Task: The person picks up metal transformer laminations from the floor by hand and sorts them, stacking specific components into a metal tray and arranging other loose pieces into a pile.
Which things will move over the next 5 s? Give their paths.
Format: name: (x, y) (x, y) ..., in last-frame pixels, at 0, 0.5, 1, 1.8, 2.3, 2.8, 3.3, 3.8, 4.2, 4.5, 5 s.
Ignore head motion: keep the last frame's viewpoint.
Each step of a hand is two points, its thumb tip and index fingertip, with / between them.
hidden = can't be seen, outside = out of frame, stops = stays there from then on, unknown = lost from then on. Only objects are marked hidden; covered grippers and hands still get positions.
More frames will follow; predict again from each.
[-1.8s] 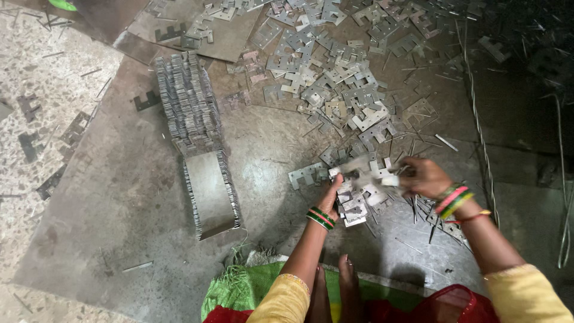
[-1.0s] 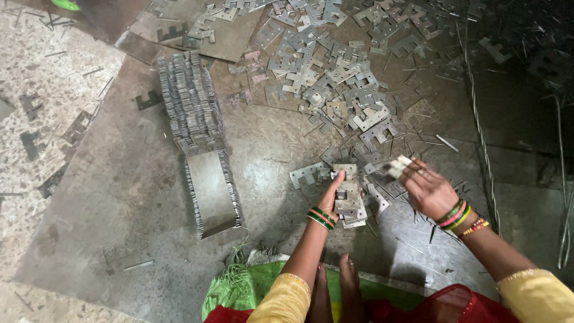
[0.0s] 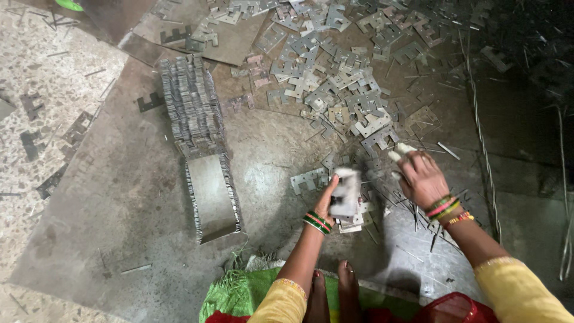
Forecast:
shiny pale E-shaped lamination: (373, 124) (366, 127) (409, 163) hidden hidden hidden hidden hidden hidden hidden hidden
brownish E-shaped lamination: (421, 120) (421, 120) (421, 120) (421, 120) (421, 120) (421, 120) (431, 123) (423, 147) stops
dark E-shaped lamination: hidden hidden hidden hidden hidden (401, 169) (344, 196) hidden hidden hidden hidden
left hand: (336, 177)/(352, 184) (335, 185)/(341, 186) (343, 179)/(353, 182) (350, 186)/(360, 186) (342, 181)/(357, 185) (341, 181)/(354, 183) (340, 182)/(352, 184) (335, 180)/(349, 180) (334, 178)/(354, 181) (341, 183)/(347, 178) (344, 184)/(350, 177)
right hand: (403, 178)/(400, 163) (391, 148)/(379, 132) (407, 188)/(409, 173) (418, 175)/(425, 165) (395, 175)/(399, 166) (410, 172)/(415, 158) (416, 148)/(407, 127) (411, 172)/(414, 169) (402, 182)/(405, 169) (414, 180)/(414, 174) (409, 176)/(414, 169)

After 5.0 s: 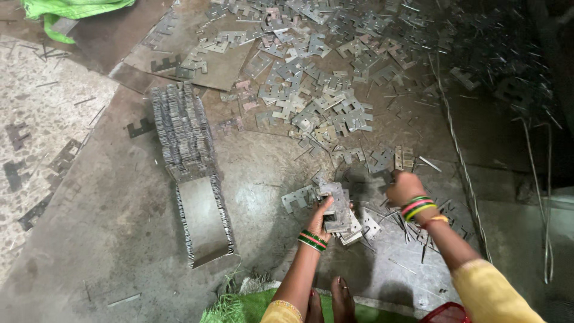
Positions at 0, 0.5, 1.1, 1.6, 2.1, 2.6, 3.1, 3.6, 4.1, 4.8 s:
stack of E-shaped laminations: (335, 207) (332, 212) (333, 209) (326, 212) (328, 210) (318, 213) (312, 207) stops
grey E-shaped lamination: (381, 161) (381, 161) (381, 161) (372, 165) (346, 180) (315, 197) hidden hidden hidden hidden
brownish E-shaped lamination: (404, 159) (407, 160) (333, 201) hidden hidden hidden hidden hidden hidden hidden
left hand: (330, 199)/(335, 192) (331, 201)/(335, 197) (332, 200)/(337, 195) (324, 199)/(333, 194) (325, 198)/(332, 196) (310, 196)/(316, 193) (303, 192)/(308, 190) (292, 192)/(303, 188) (297, 191)/(311, 192) (298, 195)/(309, 194)
right hand: (391, 189)/(396, 182) (395, 171)/(417, 166) (417, 200)/(414, 186) (385, 170)/(374, 156) (395, 195)/(399, 188) (358, 167)/(348, 159) (419, 201)/(415, 194) (353, 197)/(347, 184) (359, 212)/(352, 196) (366, 188)/(368, 175)

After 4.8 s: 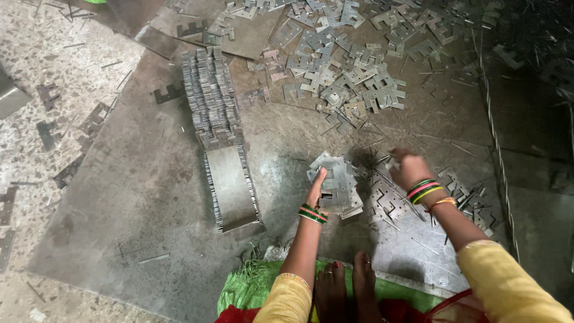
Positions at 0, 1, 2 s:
stack of E-shaped laminations: (335, 186) (336, 188) (350, 199)
dark E-shaped lamination: hidden (428, 162) (353, 178)
left hand: (322, 170)/(333, 171) (327, 170)/(336, 170) (341, 175)/(352, 175)
right hand: (392, 168)/(395, 156) (436, 172)/(441, 163) (392, 187)/(377, 174)

